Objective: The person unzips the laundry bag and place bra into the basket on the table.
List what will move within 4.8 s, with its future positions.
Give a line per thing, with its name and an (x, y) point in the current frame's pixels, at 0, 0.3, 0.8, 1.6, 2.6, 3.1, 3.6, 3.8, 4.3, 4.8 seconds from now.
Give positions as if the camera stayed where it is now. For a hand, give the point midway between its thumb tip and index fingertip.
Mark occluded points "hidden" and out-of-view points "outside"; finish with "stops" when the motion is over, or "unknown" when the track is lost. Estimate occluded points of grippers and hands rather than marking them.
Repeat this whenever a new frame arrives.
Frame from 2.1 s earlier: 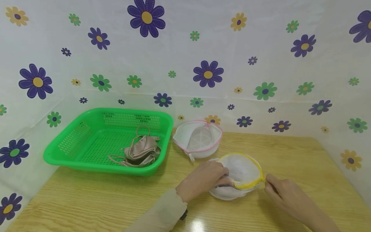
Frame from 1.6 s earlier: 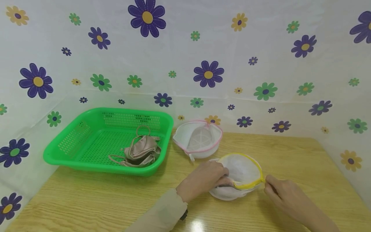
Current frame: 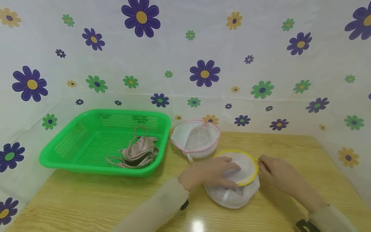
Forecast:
right hand: (249, 162) (249, 164) (250, 165) (251, 168) (251, 170) (252, 171) stops

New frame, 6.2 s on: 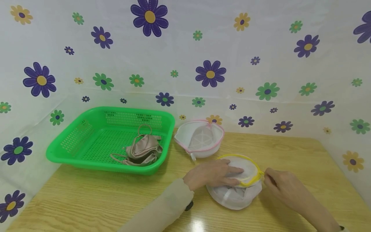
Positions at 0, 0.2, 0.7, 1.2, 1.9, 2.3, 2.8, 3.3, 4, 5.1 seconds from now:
right hand: (256, 177) (257, 177) (257, 178) (256, 179) (255, 181) (254, 181) (251, 183) (255, 179) stops

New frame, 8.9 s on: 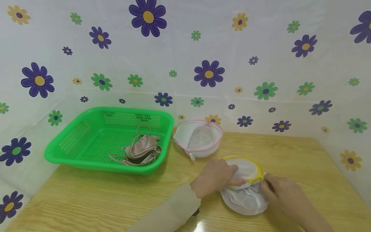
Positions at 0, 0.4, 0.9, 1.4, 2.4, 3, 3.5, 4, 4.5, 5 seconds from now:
white mesh laundry bag with yellow zipper: (245, 185) (245, 185) (245, 185) (245, 185) (245, 185) (245, 185) (245, 186) (244, 184) (243, 199) (243, 197)
left hand: (227, 174) (227, 174) (227, 174) (227, 175) (227, 174) (227, 175) (227, 175) (231, 175) (226, 174) (226, 197)
right hand: (255, 182) (256, 183) (255, 183) (254, 183) (252, 185) (249, 188) (247, 190) (247, 187) (261, 187) (263, 189)

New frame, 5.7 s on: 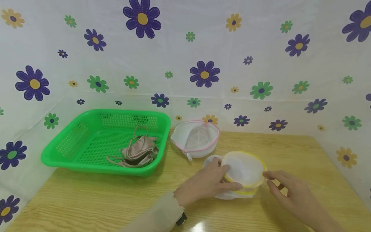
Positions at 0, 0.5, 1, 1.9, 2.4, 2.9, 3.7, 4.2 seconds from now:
white mesh laundry bag with yellow zipper: (239, 177) (234, 176) (226, 180) (226, 188) (226, 189) (238, 186) (253, 182) (260, 175)
beige satin bra: hidden (234, 177) (234, 183) (230, 200) (236, 190) (248, 183) (266, 173) (280, 168)
left hand: (226, 175) (216, 163) (193, 182) (209, 191) (196, 192) (211, 186) (224, 181) (189, 167)
right hand: (255, 176) (237, 175) (225, 183) (216, 194) (229, 184) unknown

